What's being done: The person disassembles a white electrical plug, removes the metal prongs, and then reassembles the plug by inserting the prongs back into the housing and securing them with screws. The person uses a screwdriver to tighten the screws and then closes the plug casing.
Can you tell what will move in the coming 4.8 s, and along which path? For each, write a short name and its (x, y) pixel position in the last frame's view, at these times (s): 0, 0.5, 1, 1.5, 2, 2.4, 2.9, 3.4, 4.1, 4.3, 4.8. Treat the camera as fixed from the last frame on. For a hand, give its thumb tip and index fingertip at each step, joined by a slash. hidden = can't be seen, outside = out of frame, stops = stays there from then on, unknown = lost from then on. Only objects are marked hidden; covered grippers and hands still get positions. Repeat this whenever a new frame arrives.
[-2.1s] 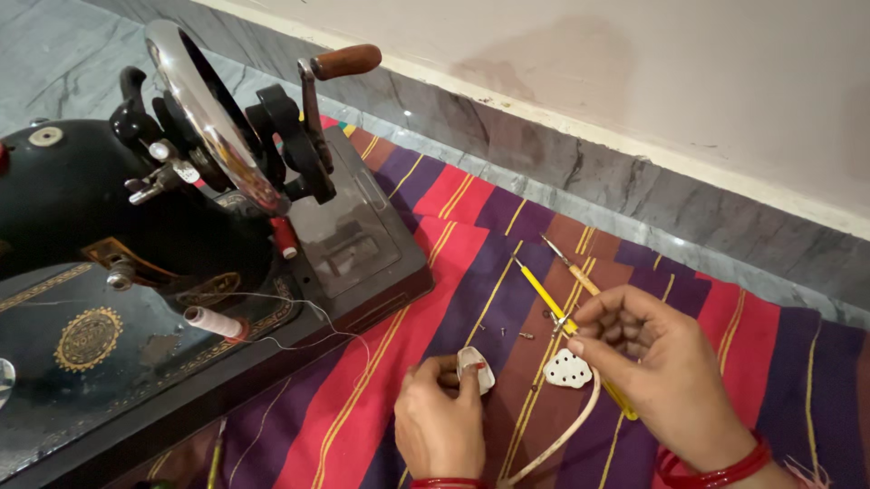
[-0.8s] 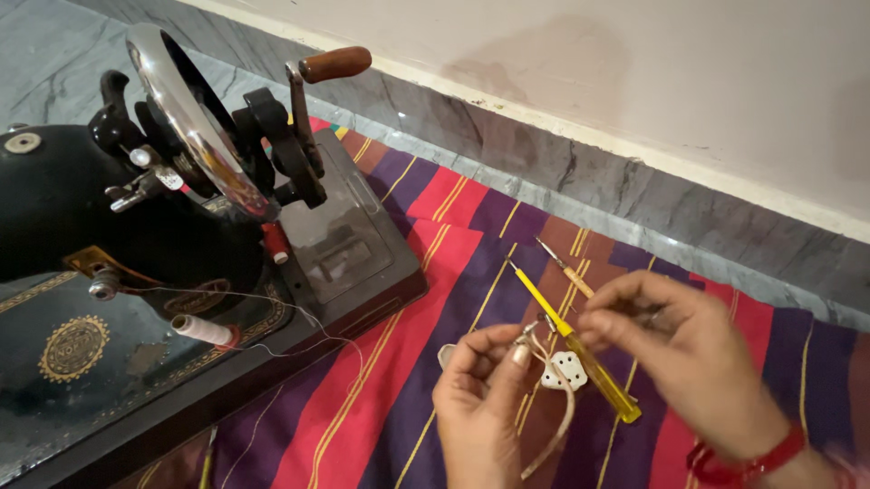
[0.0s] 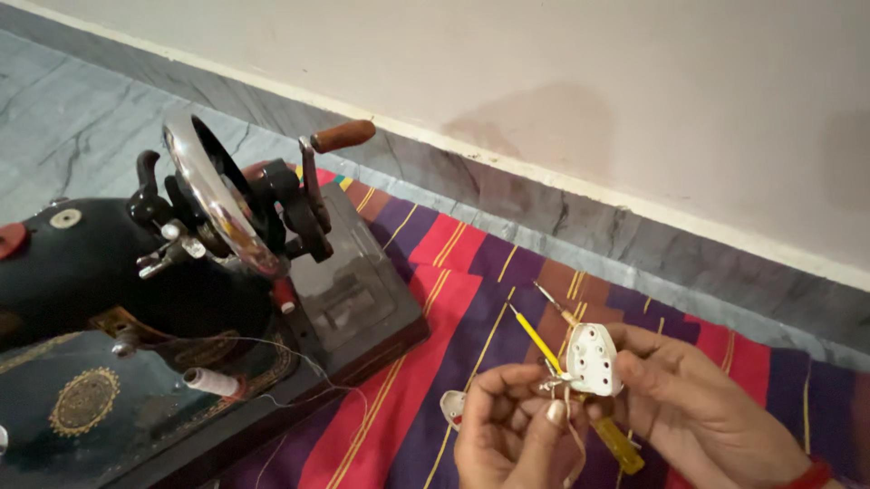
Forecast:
white plug base with holes: (593, 360) (610, 370) (611, 374) (605, 374) (598, 377) (592, 390) (593, 385) (557, 402) (562, 406) (572, 399) (577, 386)
white power cord with metal terminals: (578, 443) hidden hidden hidden hidden hidden hidden (579, 466) (583, 468) (588, 465) hidden
left hand: (555, 405)/(532, 376) (568, 416)/(550, 393) (578, 420)/(580, 410) (567, 403)/(557, 387) (561, 403)/(562, 399) (553, 401)/(554, 398) (572, 405)/(567, 393) (551, 414)/(546, 391) (544, 408)/(541, 384) (551, 413)/(539, 376) (544, 412)/(536, 374)
right hand: (627, 359)/(579, 339) (662, 348)/(579, 346) (654, 351)/(587, 353) (650, 363)/(583, 351) (638, 359)/(565, 352) (629, 377)/(558, 356) (625, 385)/(579, 359) (589, 402)/(570, 374) (593, 409)/(581, 382) (600, 404)/(580, 378) (608, 392)/(584, 382)

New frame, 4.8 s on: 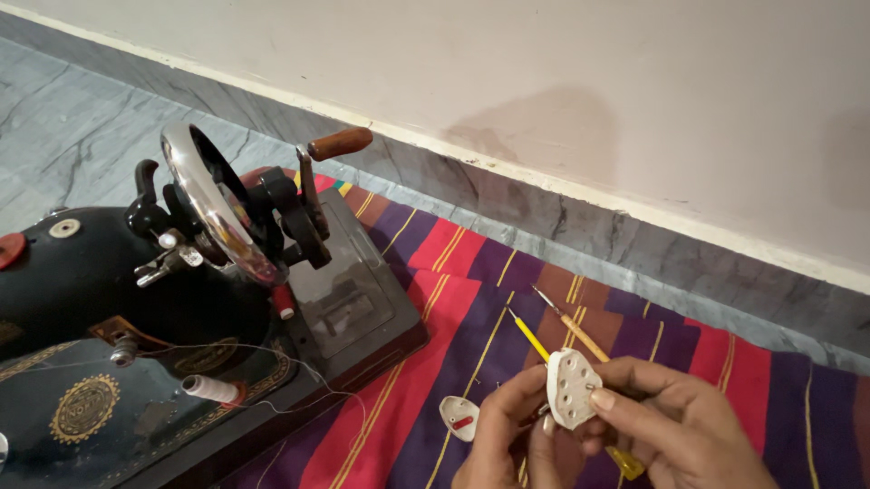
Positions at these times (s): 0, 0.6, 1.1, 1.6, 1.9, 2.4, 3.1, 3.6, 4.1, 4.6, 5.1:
white plug base with holes: (574, 388) (595, 392) (724, 430) (800, 453) (794, 458) (775, 458) (744, 444) (576, 381) (564, 385) (555, 388) (537, 415)
white power cord with metal terminals: hidden hidden hidden hidden hidden hidden hidden hidden (574, 448) (577, 460) (577, 484)
left hand: (541, 414)/(533, 377) (567, 411)/(558, 397) (685, 463)/(666, 441) (723, 470)/(698, 456) (718, 450)/(688, 447) (675, 427)/(647, 450) (656, 412)/(642, 429) (569, 411)/(557, 384) (545, 404)/(543, 389) (527, 404)/(538, 391) (514, 428)/(527, 424)
right hand: (605, 394)/(582, 384) (624, 404)/(574, 376) (686, 415)/(674, 421) (752, 467)/(738, 474) (742, 476)/(733, 476) (708, 468)/(715, 476) (708, 461)/(687, 467) (605, 395)/(587, 384) (588, 398)/(573, 391) (581, 401)/(571, 395) (562, 412)/(550, 416)

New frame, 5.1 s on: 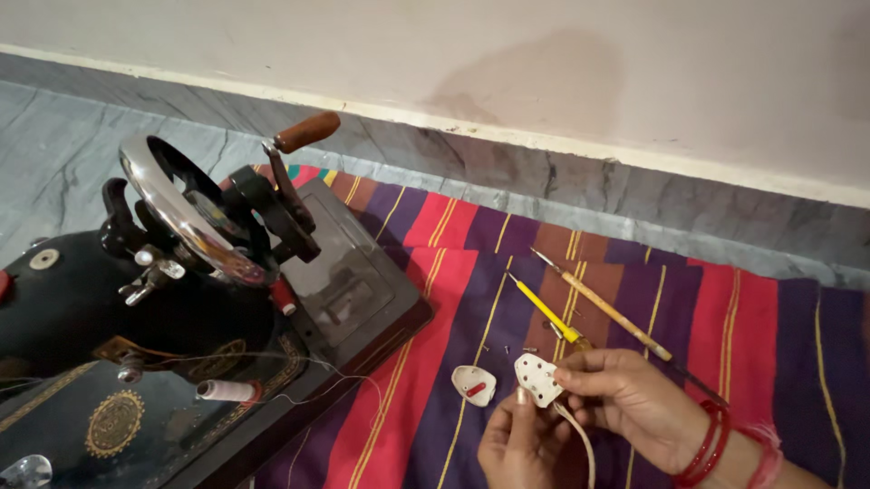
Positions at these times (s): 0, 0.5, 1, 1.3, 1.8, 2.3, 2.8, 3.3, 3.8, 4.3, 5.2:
white plug base with holes: (540, 379) (533, 378) (535, 378) (533, 380) (531, 380) (525, 380) (525, 382) (524, 383) (551, 399) (650, 429) (654, 458)
white power cord with metal terminals: (586, 441) (581, 443) (580, 447) (580, 448) (581, 447) (576, 445) (576, 444) (575, 444) (586, 455) (662, 474) (641, 465)
left hand: (520, 394)/(533, 389) (520, 397)/(529, 393) (519, 396)/(528, 389) (520, 397)/(527, 390) (527, 398)/(527, 392) (514, 401)/(518, 396) (513, 398)/(519, 394) (510, 399)/(522, 397) (539, 410)/(539, 407) (632, 434)/(627, 441) (641, 468)/(641, 469)
right hand: (562, 373)/(551, 379) (556, 371)/(552, 383) (556, 372)/(549, 388) (554, 371)/(555, 391) (552, 371)/(554, 390) (550, 372)/(551, 388) (549, 377)/(549, 390) (546, 376)/(543, 389) (589, 315)/(584, 306) (570, 340)/(582, 322) (539, 393)/(541, 381)

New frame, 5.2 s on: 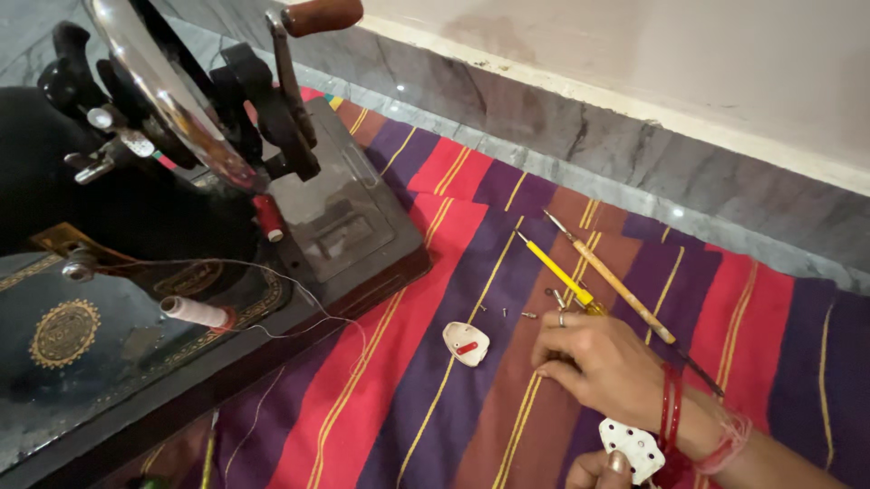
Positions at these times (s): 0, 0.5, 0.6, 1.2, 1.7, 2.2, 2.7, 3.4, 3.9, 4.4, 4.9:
white plug base with holes: (632, 450) (594, 389) (583, 376) (563, 361) (562, 362) (541, 357) (457, 348) (485, 351) (497, 352) (540, 356) (564, 355)
white power cord with metal terminals: (630, 457) (621, 450) (614, 441) (596, 429) (596, 432) (585, 421) (526, 403) (549, 411) (556, 414) (580, 422) hidden
metal plug prong: (575, 307) (575, 307) (575, 307) (575, 307) (575, 307) (575, 307) (575, 307) (575, 307) (580, 306) (589, 302) (617, 345)
small dark metal washer: hidden hidden hidden (577, 360) (573, 358) (551, 352) (467, 342) (497, 345) (508, 347) (554, 354) (582, 355)
left hand: (618, 458)/(617, 459) (579, 405)/(572, 399) (572, 391)/(566, 391) (556, 377)/(546, 375) (556, 375)/(547, 372) (527, 374)/(524, 376) (443, 363)/(445, 365) (473, 367)/(472, 368) (483, 368)/(485, 368) (527, 369)/(522, 371) (559, 364)/(541, 368)
right hand: (539, 372)/(543, 360) (610, 330)/(607, 329) (614, 339)/(613, 335) (590, 359)/(592, 352) (586, 358)/(582, 349) (585, 363)/(563, 348) (615, 300)/(609, 291) (596, 327)/(581, 289) (588, 315)/(592, 306) (608, 318)/(606, 302) (639, 360)/(630, 335)

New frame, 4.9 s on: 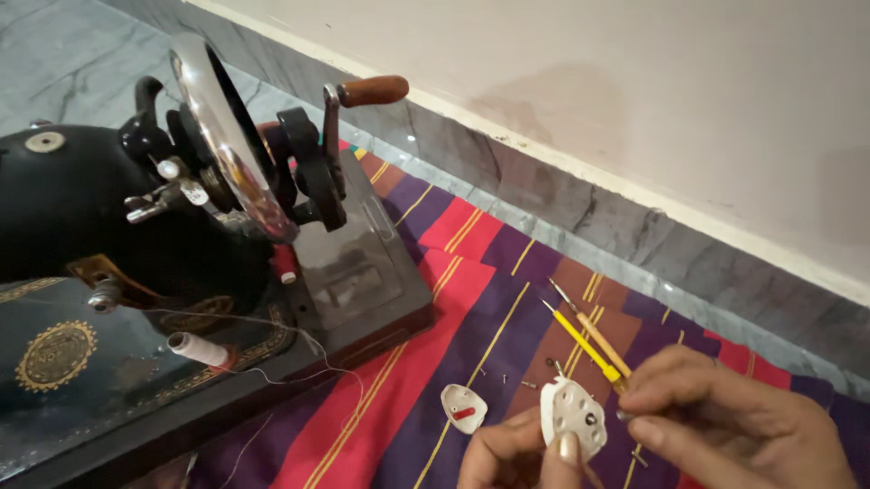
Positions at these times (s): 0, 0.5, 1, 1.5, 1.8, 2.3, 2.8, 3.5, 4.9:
white plug base with holes: (572, 418) (587, 418) (581, 421) (579, 423) (581, 428) (573, 428) (564, 420) (557, 415) (559, 400)
metal plug prong: (624, 414) (641, 418) (629, 421) (611, 425) (611, 428) (602, 429) (587, 425) (576, 420) (578, 417)
left hand: (567, 427)/(549, 428) (584, 433)/(555, 430) (587, 437)/(557, 432) (587, 439)/(557, 432) (593, 440)/(563, 436) (586, 436)/(557, 435) (563, 428)/(547, 430) (556, 429)/(537, 429) (563, 423)/(545, 415)
right hand: (646, 432)/(639, 406) (658, 426)/(642, 398) (643, 426)/(647, 411) (638, 444)/(638, 421) (638, 449)/(640, 422) (625, 445)/(633, 420) (612, 435)/(604, 414) (603, 435)/(600, 417) (595, 418)/(600, 406)

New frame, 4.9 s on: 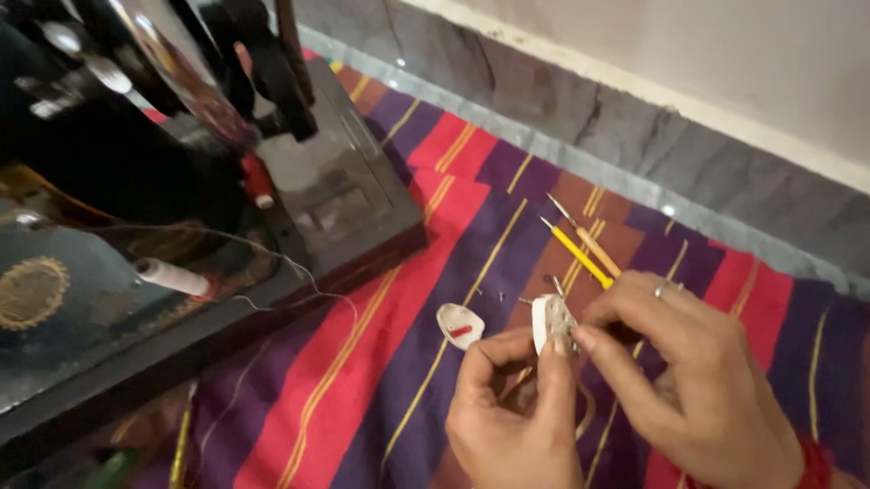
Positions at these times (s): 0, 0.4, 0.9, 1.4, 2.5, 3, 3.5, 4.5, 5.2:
white plug base with holes: (553, 325) (549, 333) (555, 335) (553, 334) (534, 348) (529, 349) (541, 347) (643, 408) hidden
white power cord with metal terminals: (589, 410) (592, 414) (595, 418) (596, 416) (571, 419) (571, 429) (579, 429) (648, 469) (650, 483)
metal plug prong: (574, 340) (576, 333) (583, 337) (577, 336) (548, 349) (540, 345) (554, 344) (658, 411) hidden
left hand: (558, 347)/(539, 340) (546, 345)/(537, 346) (557, 350)/(543, 344) (556, 354)/(539, 343) (535, 357)/(524, 357) (518, 354)/(516, 357) (526, 357)/(527, 359) (626, 415)/(623, 418) (629, 425)/(625, 407)
right hand: (591, 339)/(598, 326) (594, 349)/(600, 330) (596, 352)/(602, 330) (592, 341)/(601, 340) (573, 344)/(574, 331) (641, 360)/(649, 353) (644, 361)/(655, 355) (625, 342)/(644, 330) (548, 349)/(510, 308)

